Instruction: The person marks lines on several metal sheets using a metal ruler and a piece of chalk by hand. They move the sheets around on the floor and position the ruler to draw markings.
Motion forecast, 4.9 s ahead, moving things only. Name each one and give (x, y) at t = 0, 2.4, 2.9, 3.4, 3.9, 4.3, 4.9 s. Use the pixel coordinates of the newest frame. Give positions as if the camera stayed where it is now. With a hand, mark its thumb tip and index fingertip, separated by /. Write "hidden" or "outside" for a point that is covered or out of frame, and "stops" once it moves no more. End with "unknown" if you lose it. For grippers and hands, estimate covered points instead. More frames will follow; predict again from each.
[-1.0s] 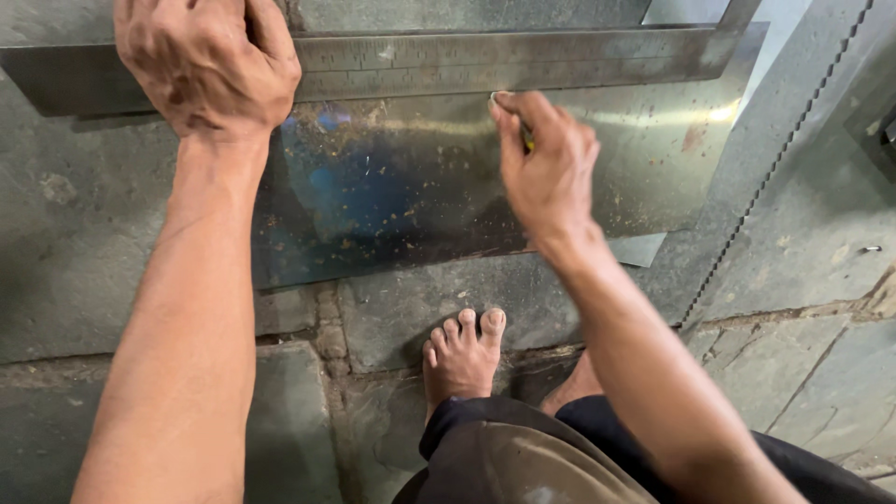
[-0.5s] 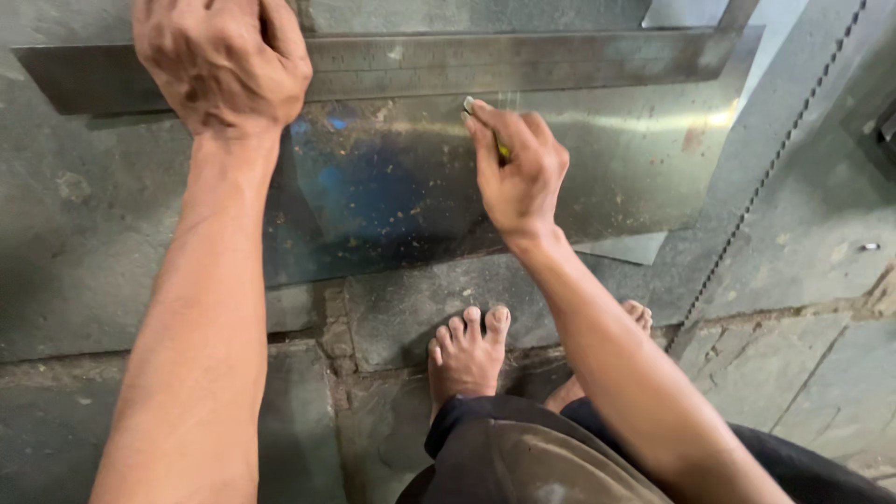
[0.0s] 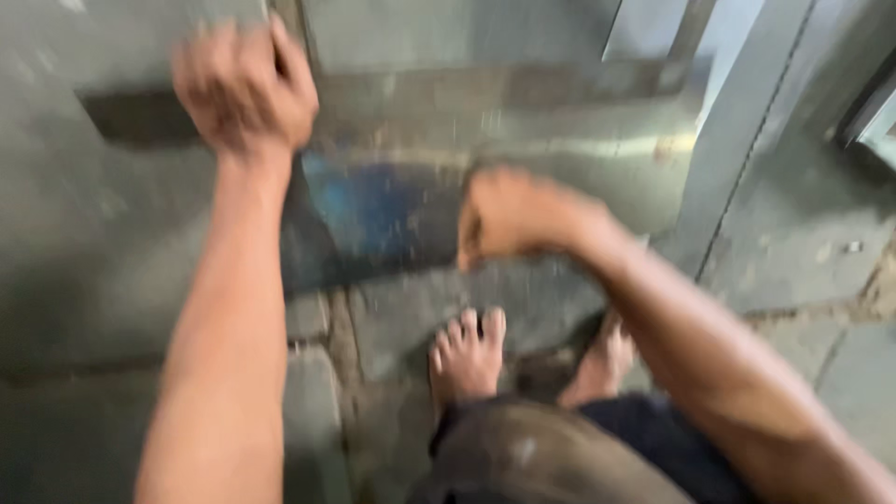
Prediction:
L-shaped steel square ruler: (413, 95) (381, 98) (276, 90) (282, 86) (290, 89) (268, 116) (337, 284)
marking chalk in yellow holder: hidden (518, 72) (391, 151) (391, 146) hidden hidden hidden
right hand: (467, 257)/(468, 245) (470, 105)/(510, 44) (371, 135)/(370, 112) (377, 136)/(375, 115) (409, 200)/(415, 186) (485, 216)/(574, 121) (445, 279)/(451, 220)

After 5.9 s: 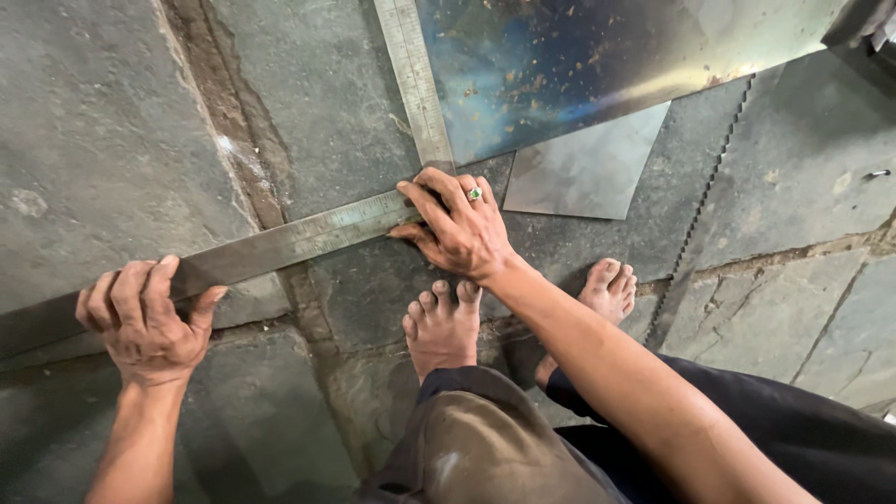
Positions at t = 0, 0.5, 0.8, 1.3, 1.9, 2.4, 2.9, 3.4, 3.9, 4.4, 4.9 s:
L-shaped steel square ruler: (280, 246) (274, 248) (262, 254) (271, 258) (266, 252) (255, 264) (252, 283) (370, 259) (470, 216) (480, 197) (474, 192)
marking chalk in yellow holder: hidden hidden hidden hidden hidden hidden (489, 146) (723, 203) hidden hidden hidden
left hand: (224, 289)/(172, 260) (224, 287)/(172, 258) (252, 286)/(179, 237) (419, 157)/outside (415, 150)/outside (419, 157)/outside (424, 172)/(379, 51) (480, 229)/(493, 207) (432, 247)/(398, 219) (441, 226)/(396, 196) (441, 222)/(394, 191)
right hand: (396, 233)/(405, 185) (397, 232)/(405, 184) (398, 231)/(406, 185) (460, 204)/(464, 150) outside outside (525, 188)/(513, 142) (681, 249)/(655, 217) (613, 198)/(632, 147) (604, 178)/(622, 131) (605, 173)/(622, 124)

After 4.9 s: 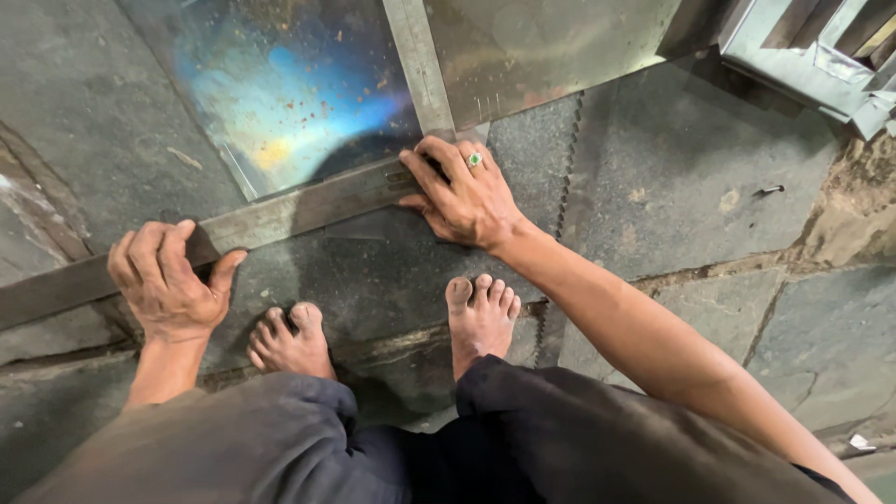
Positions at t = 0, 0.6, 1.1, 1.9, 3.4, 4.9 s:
L-shaped steel square ruler: (252, 225) (259, 226) (252, 238) (231, 223) (266, 219) (264, 225)
left hand: (242, 252)/(184, 223) (245, 253)/(191, 225) (255, 260)/(191, 225) (412, 119)/outside (236, 255)/(184, 225) (238, 251)/(187, 224)
right hand: (408, 200)/(405, 152) (408, 200)/(405, 153) (413, 206)/(412, 154) outside (423, 194)/(421, 145) (427, 198)/(426, 151)

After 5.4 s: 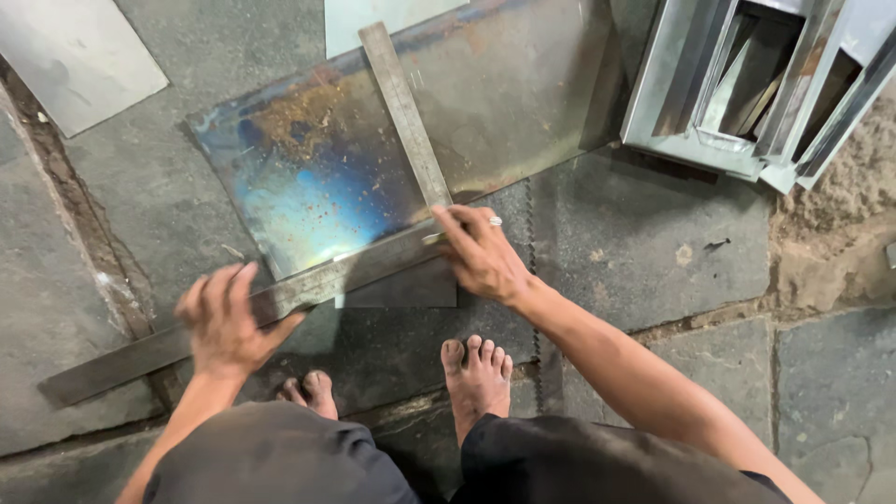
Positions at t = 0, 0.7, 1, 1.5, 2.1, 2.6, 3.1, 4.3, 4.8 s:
marking chalk in yellow holder: (435, 238) hidden hidden hidden hidden hidden (444, 118) hidden hidden
left hand: (304, 304)/(259, 262) (428, 187)/(382, 70) (422, 194)/(378, 96) (244, 332)/(209, 308) (249, 331)/(212, 309) (248, 331)/(213, 308) (412, 189)/(373, 92) (245, 333)/(207, 306) (246, 331)/(206, 311)
right hand: (447, 245)/(438, 206) (412, 95)/(392, 40) (477, 255)/(472, 211) (414, 264)/(410, 224) (415, 260)/(413, 221) (416, 259)/(414, 220) (449, 145)/(444, 110) (415, 261)/(413, 221) (418, 260)/(416, 220)

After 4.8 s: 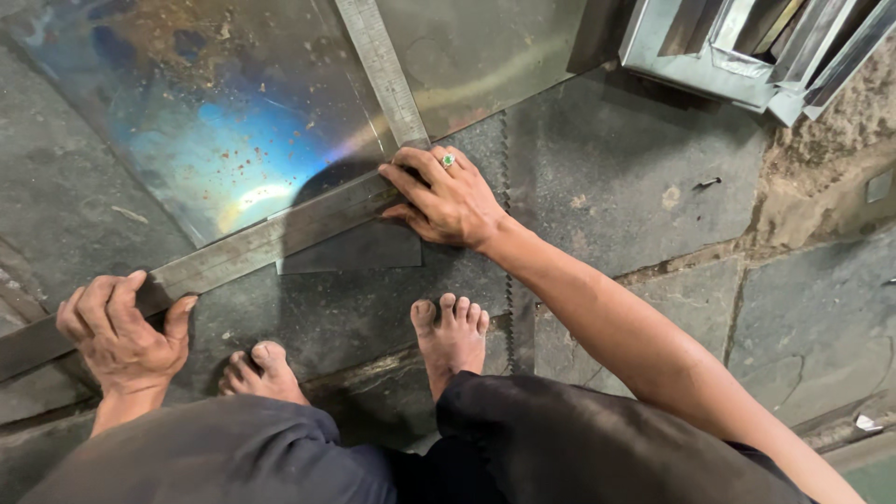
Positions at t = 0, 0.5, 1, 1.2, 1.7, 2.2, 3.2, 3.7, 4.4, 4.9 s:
L-shaped steel square ruler: (238, 253) (227, 260) (224, 263) (226, 261) (228, 258) (228, 260) (228, 254) (245, 260) (168, 344) (161, 311)
large heat-tinted metal sheet: (343, 67) (343, 67) (343, 67) (343, 67) (343, 67) (343, 67) (343, 67) (273, 123) (205, 178) (164, 134)
left hand: (192, 299)/(137, 279) (197, 295)/(144, 275) (196, 298)/(144, 277) (197, 298)/(145, 278) (197, 298)/(147, 275) (196, 297)/(143, 275) (398, 131)/outside (226, 278)/(195, 200) (159, 377)/(102, 374) (181, 338)/(98, 322)
right hand: (389, 213)/(384, 166) (388, 213)/(383, 166) (390, 213)/(384, 168) (390, 214)/(383, 168) (389, 213)/(385, 166) (390, 212)/(386, 166) (421, 96)/(392, 25) unknown

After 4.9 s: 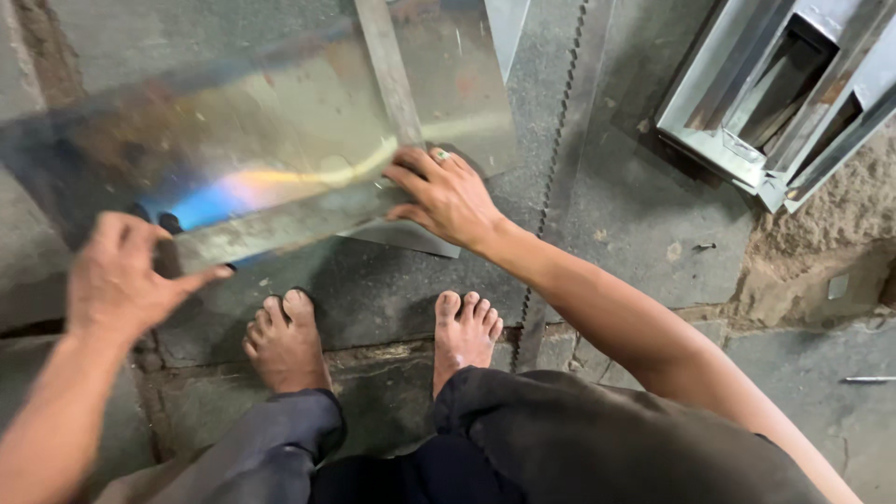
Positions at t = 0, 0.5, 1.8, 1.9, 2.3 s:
L-shaped steel square ruler: (224, 241) (227, 215) (249, 204) stops
marking chalk in yellow holder: hidden (413, 176) (427, 190) stops
left hand: (219, 279)/(153, 242) (223, 251)/(165, 203) (225, 240)/(185, 207) stops
right hand: (394, 216)/(388, 166) (412, 200)/(413, 150) (420, 205)/(429, 161) stops

